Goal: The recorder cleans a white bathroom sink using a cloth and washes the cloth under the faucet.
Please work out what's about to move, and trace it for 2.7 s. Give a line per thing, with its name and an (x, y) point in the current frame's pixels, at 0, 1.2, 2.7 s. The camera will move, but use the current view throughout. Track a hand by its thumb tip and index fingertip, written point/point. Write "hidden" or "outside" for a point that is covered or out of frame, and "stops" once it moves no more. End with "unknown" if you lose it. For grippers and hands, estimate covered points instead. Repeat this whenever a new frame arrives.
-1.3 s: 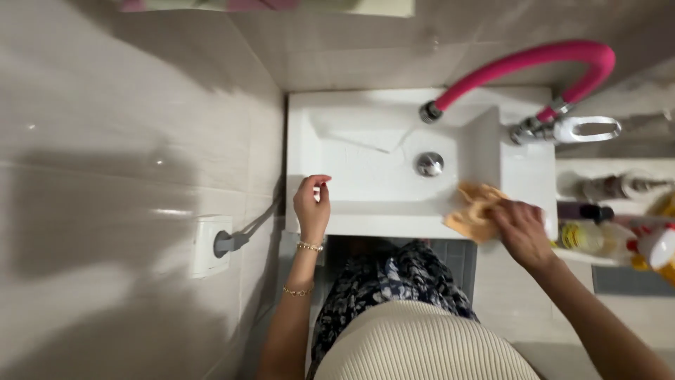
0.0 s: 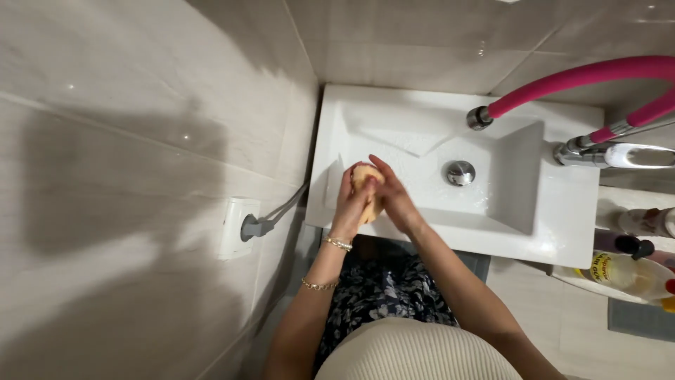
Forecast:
orange cleaning cloth: (366, 190) (330, 222) (406, 203)
left hand: (371, 175)/(358, 162) (310, 198)/(321, 200) (391, 176)/(403, 181)
right hand: (369, 191)/(371, 156) (375, 169)/(371, 165) (596, 200)/(635, 159)

